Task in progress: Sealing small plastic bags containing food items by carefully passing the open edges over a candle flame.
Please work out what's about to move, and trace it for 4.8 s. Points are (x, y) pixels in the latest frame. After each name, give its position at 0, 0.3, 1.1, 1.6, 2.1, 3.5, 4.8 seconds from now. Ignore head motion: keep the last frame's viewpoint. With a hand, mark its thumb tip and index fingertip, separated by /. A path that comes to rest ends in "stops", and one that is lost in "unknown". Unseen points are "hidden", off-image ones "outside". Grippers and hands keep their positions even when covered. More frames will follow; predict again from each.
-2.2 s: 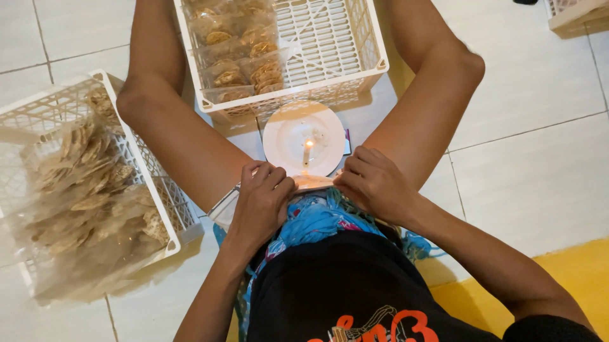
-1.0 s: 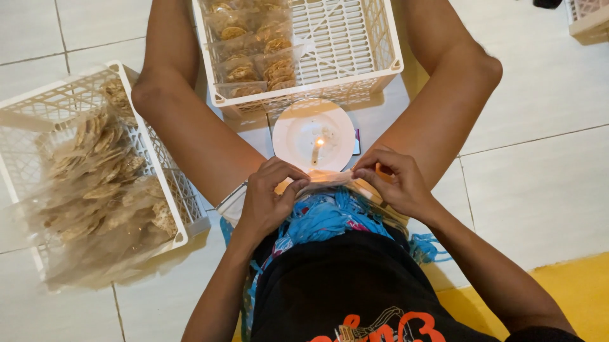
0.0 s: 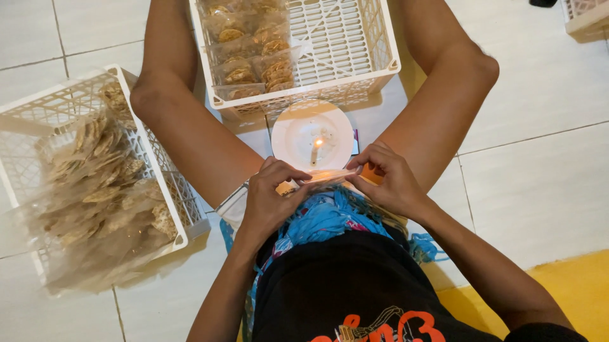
small clear plastic bag of crackers: (324, 180) (324, 179) (314, 188) (317, 189) (324, 194) (327, 191) (319, 176)
left hand: (313, 184)/(310, 176) (310, 185)/(309, 183) (314, 187)/(313, 188) (319, 189)/(314, 194) (318, 199)/(318, 203) (305, 193)/(310, 201) (300, 168)/(301, 171)
right hand: (348, 177)/(348, 167) (350, 174)/(351, 172) (325, 181)/(319, 185) (320, 193)/(327, 196) (331, 204)/(342, 207) (355, 197)/(363, 200) (336, 154)/(335, 155)

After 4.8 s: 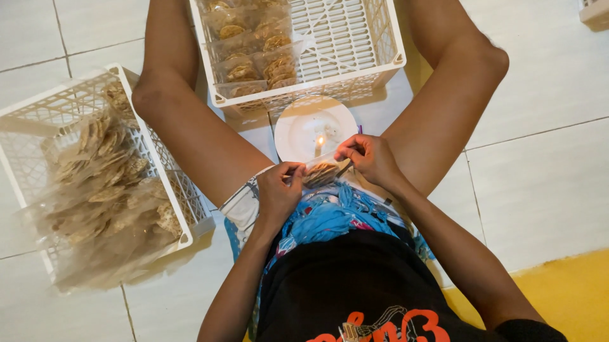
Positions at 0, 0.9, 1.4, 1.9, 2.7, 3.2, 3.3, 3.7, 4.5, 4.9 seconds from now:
small clear plastic bag of crackers: (323, 173) (316, 172) (313, 170) (317, 168) (328, 166) (336, 165) (337, 165) (344, 166) (343, 175) (337, 182)
left hand: (303, 166)/(305, 168) (292, 174)/(291, 179) (287, 172)/(286, 177) (290, 162)/(293, 167) (306, 153)/(305, 154) (317, 150)/(314, 152) (319, 149)/(315, 152) (326, 157)/(322, 159) (330, 177)/(332, 176) (334, 180)/(334, 180)
right hand: (341, 151)/(339, 151) (328, 151)/(329, 150) (326, 147)/(328, 146) (332, 142)/(334, 141) (352, 144)/(352, 142) (366, 150)/(366, 149) (368, 151)/(368, 150) (371, 161)/(376, 164) (357, 170)/(355, 155) (340, 179)/(338, 179)

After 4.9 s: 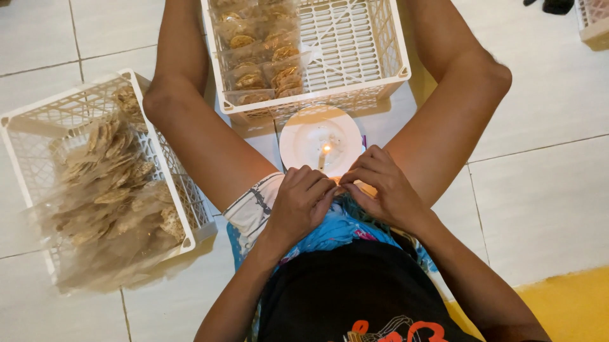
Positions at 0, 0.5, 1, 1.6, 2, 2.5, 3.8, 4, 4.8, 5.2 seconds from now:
small clear plastic bag of crackers: (341, 188) (343, 191) (345, 192) (349, 192) (354, 190) (349, 188) (332, 175) (332, 175) (330, 182) (333, 182)
left hand: (338, 186)/(338, 186) (329, 184)/(334, 186) (333, 187)/(337, 188) (342, 186)/(339, 190) (340, 183)/(340, 189) (342, 186)/(342, 188) (323, 162)/(323, 165) (320, 165)/(321, 167) (332, 168)/(329, 164) (337, 169)/(330, 164)
right hand: (344, 185)/(342, 185) (339, 193)/(339, 185) (346, 191)/(344, 190) (352, 191)/(349, 186) (349, 194)/(348, 182) (353, 186)/(349, 180) (335, 155)/(336, 156) (334, 158)/(334, 158) (332, 173)/(332, 171) (331, 176)/(332, 174)

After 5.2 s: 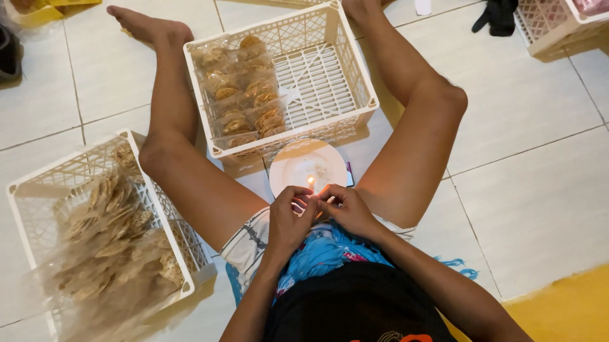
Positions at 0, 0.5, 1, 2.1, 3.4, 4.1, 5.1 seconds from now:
small clear plastic bag of crackers: (317, 210) (319, 212) (320, 212) (306, 209) (298, 206) (309, 201) (327, 196)
left hand: (318, 198)/(311, 194) (318, 199)/(315, 197) (316, 206)/(313, 205) (285, 204)/(285, 203) (274, 205)/(267, 202) (285, 195)/(274, 197) (304, 191)/(291, 194)
right hand: (315, 205)/(316, 204) (316, 206)/(315, 205) (317, 201)/(317, 193) (323, 194)/(321, 195) (317, 187)/(318, 189) (329, 179)/(329, 178) (350, 187)/(352, 187)

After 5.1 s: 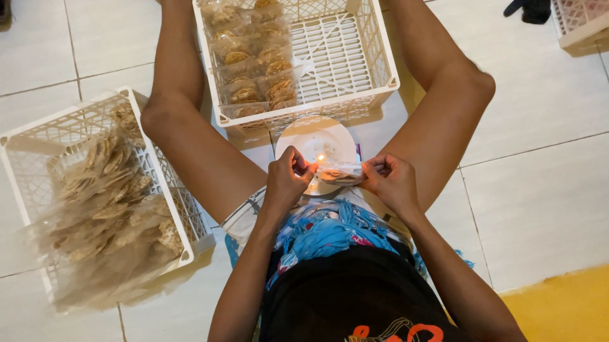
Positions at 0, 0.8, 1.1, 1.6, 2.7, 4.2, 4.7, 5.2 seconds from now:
small clear plastic bag of crackers: (338, 175) (332, 184) (326, 190) (327, 190) (333, 195) (331, 183) (329, 183) (326, 182)
left hand: (315, 168)/(301, 170) (313, 187)/(315, 184) (316, 186)/(318, 185) (313, 186)/(318, 189) (329, 189)/(331, 190) (321, 175)/(319, 176) (317, 169)/(317, 174) (314, 167)/(314, 172)
right hand: (362, 167)/(365, 168) (355, 185)/(352, 171) (334, 185)/(335, 182) (332, 192)/(332, 177) (337, 191)/(335, 190) (335, 162)/(334, 165) (331, 159)/(331, 163) (329, 159)/(329, 163)

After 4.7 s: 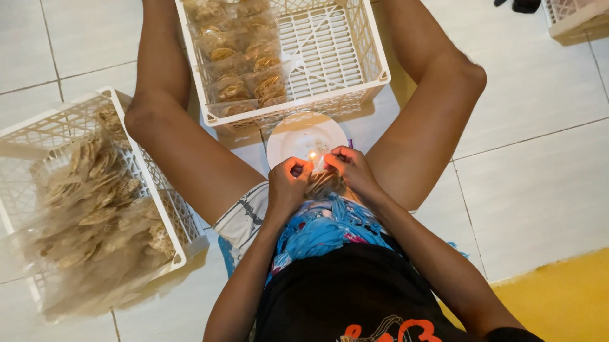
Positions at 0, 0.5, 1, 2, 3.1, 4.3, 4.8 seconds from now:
small clear plastic bag of crackers: (323, 181) (320, 179) (317, 181) (310, 195) (313, 195) (299, 181) (297, 176)
left hand: (310, 166)/(310, 171) (307, 165)/(307, 170) (303, 169)/(305, 172) (304, 187)/(299, 184) (314, 177)/(312, 177) (281, 168)/(280, 173) (279, 163)/(274, 172)
right hand: (324, 156)/(323, 160) (322, 156)/(322, 160) (320, 158)/(320, 161) (310, 186)/(311, 181) (313, 187)/(314, 184) (322, 168)/(325, 175) (320, 161)/(324, 171)

